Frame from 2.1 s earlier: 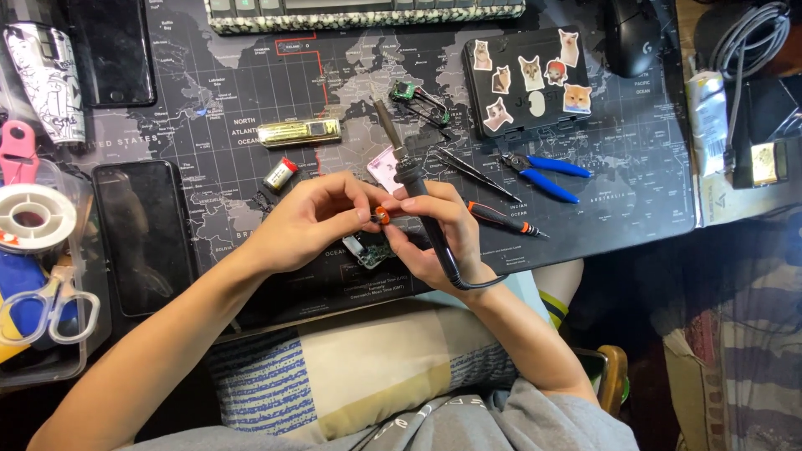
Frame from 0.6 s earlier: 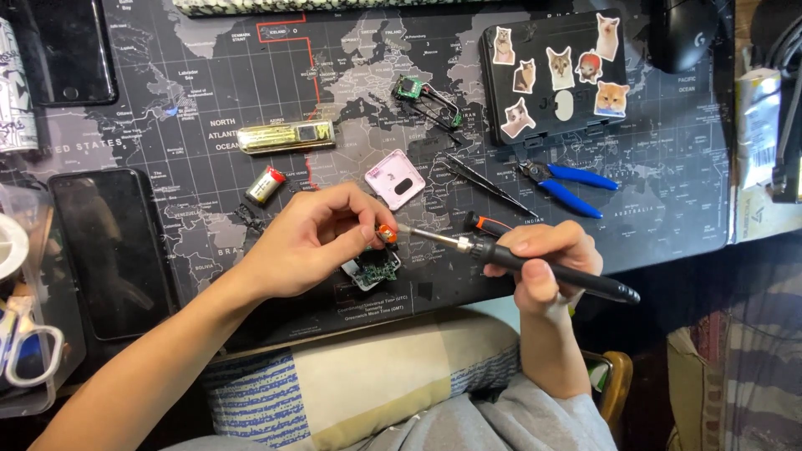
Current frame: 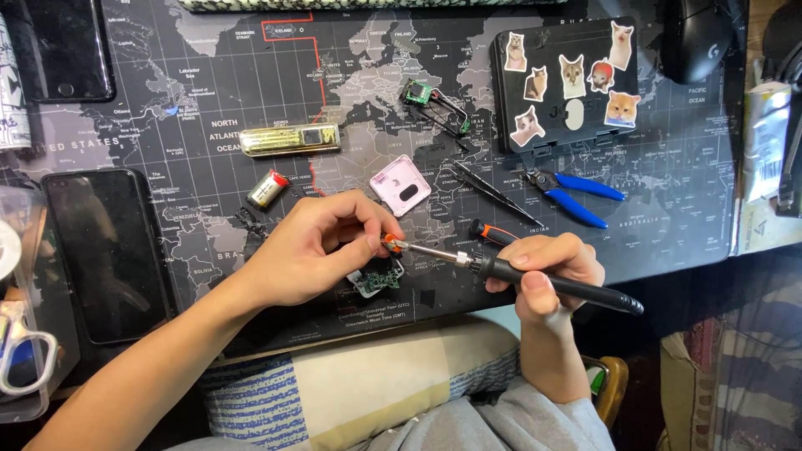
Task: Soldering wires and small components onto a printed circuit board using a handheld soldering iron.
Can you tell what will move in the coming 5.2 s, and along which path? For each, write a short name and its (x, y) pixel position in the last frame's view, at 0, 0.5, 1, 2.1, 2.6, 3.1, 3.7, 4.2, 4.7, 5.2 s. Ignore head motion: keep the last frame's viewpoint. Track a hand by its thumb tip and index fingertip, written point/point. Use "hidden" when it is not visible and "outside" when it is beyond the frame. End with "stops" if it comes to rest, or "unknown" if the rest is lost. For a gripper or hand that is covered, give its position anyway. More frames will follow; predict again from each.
black soldering iron: (519, 273) (521, 272) (522, 271) (521, 272) (525, 274) (548, 257) stops
right hand: (525, 271)/(520, 267) (530, 267)/(523, 264) (530, 267)/(524, 263) (528, 266)/(523, 263) (539, 269)/(530, 266) (590, 262)/(572, 259) (586, 263)/(569, 258) stops

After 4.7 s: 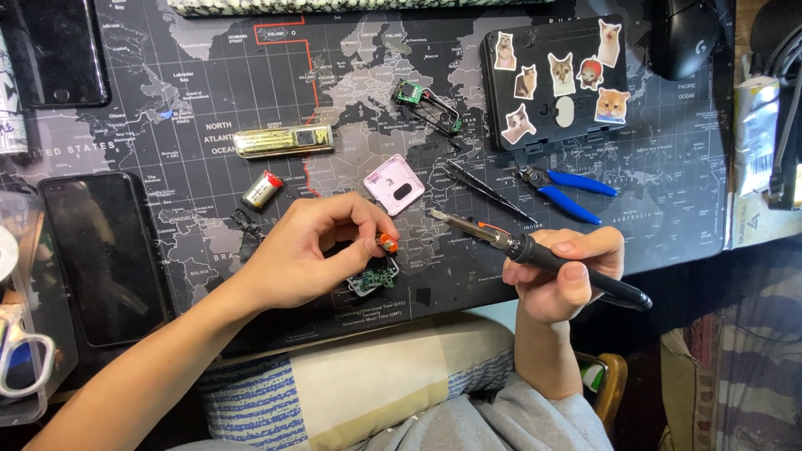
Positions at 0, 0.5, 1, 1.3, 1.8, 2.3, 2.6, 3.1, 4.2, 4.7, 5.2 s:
black soldering iron: (538, 254) (538, 255) (538, 255) (537, 254) (581, 266) (610, 242) (586, 226) (580, 225) outside hidden hidden
small yellow battery with orange-red end: (387, 243) (387, 243) (386, 243) (386, 245) (380, 253) (379, 254) (388, 261) (386, 262) (360, 226) (373, 230) (369, 270)
left hand: (374, 244)/(371, 250) (372, 245)/(371, 250) (366, 232)/(374, 234) (356, 221)/(376, 227) (350, 249)/(386, 246) (359, 263)/(377, 249) (378, 268)/(375, 258) (380, 274)/(371, 273) (355, 242)/(355, 204) (376, 244)/(368, 208) (373, 277)/(371, 242)
right hand: (575, 260)/(562, 255) (574, 261)/(561, 256) (574, 261)/(561, 257) (576, 261)/(562, 256) (618, 297)/(612, 278) (630, 277)/(639, 257) (605, 246)/(610, 234) (599, 241)/(595, 228) outside outside (400, 254)/(383, 235)

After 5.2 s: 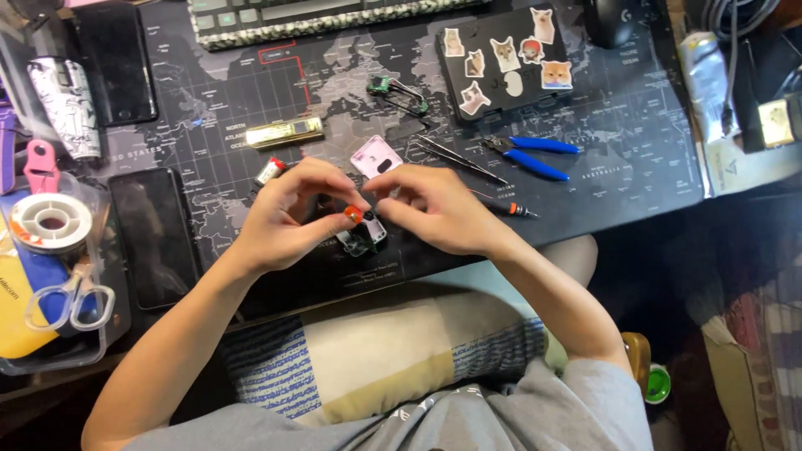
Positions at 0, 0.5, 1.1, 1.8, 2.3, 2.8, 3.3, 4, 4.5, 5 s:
small yellow battery with orange-red end: (353, 214) (348, 211) (342, 207) (370, 216) (367, 213) (368, 212) (364, 209) stops
left hand: (359, 222)/(352, 188) (357, 222)/(357, 194) (349, 217)/(351, 189) (363, 219)/(367, 189) (366, 213)/(373, 184) (347, 206)/(346, 198) (346, 209)/(346, 209) (366, 220)/(351, 204) (348, 199)/(349, 199) (350, 215)/(351, 205)
right hand: (381, 204)/(365, 190) (367, 214)/(363, 215) (359, 204)/(356, 203) (363, 232)/(362, 217) (370, 214)/(353, 211) (380, 213)/(356, 209) (374, 207)/(353, 204) stops

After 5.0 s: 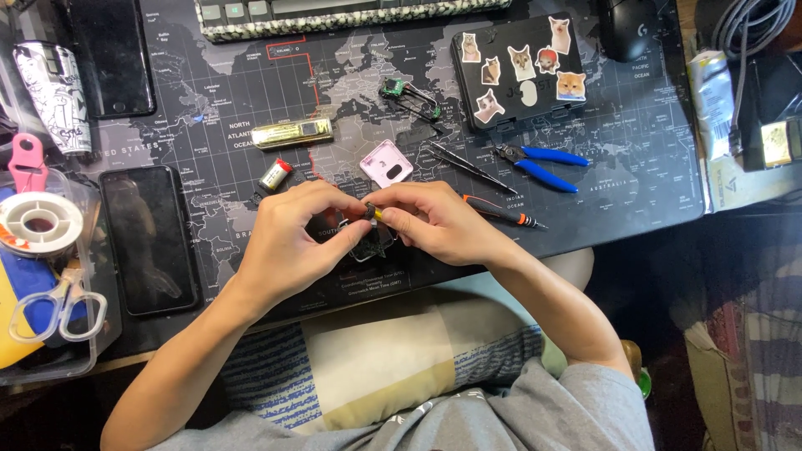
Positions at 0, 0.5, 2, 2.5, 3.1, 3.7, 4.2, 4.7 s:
small yellow battery with orange-red end: (377, 214) (381, 213) (374, 215) (379, 214) (380, 213) (379, 216) (383, 224) (397, 246)
left hand: (363, 223)/(364, 213) (354, 223)/(370, 225) (362, 213)/(365, 218) (354, 215)/(365, 219) (359, 219)/(367, 212) (364, 238)/(365, 217) (382, 264)/(361, 221) (374, 255)/(362, 218)
right hand: (386, 210)/(366, 209) (389, 210)/(368, 204) (386, 212)/(366, 216) (383, 207)/(363, 204) (386, 205)/(364, 207) (386, 212)/(367, 207) (386, 217)/(366, 212) (395, 236)/(380, 214)

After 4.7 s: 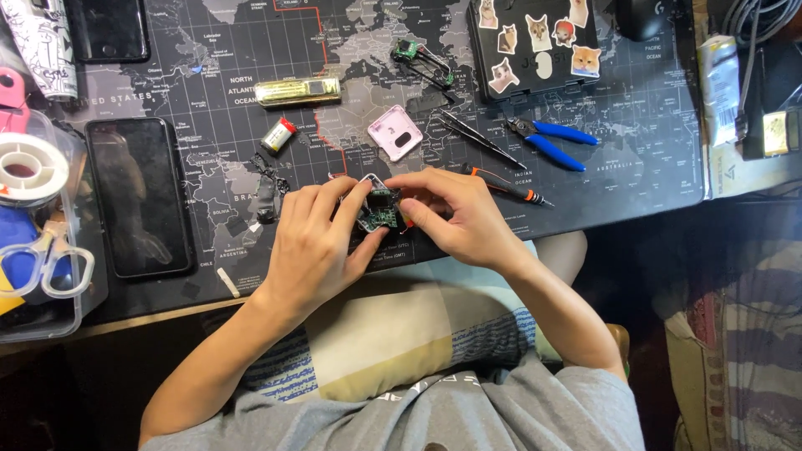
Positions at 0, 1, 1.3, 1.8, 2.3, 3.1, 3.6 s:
small yellow battery with orange-red end: (405, 214) (393, 215) (392, 216) (388, 218) stops
right hand: (403, 204)/(388, 180) (396, 228)/(387, 184) (400, 227)/(385, 181) (393, 225)/(375, 184) (392, 224)/(372, 186) (394, 222)/(371, 191) (390, 223)/(368, 193)

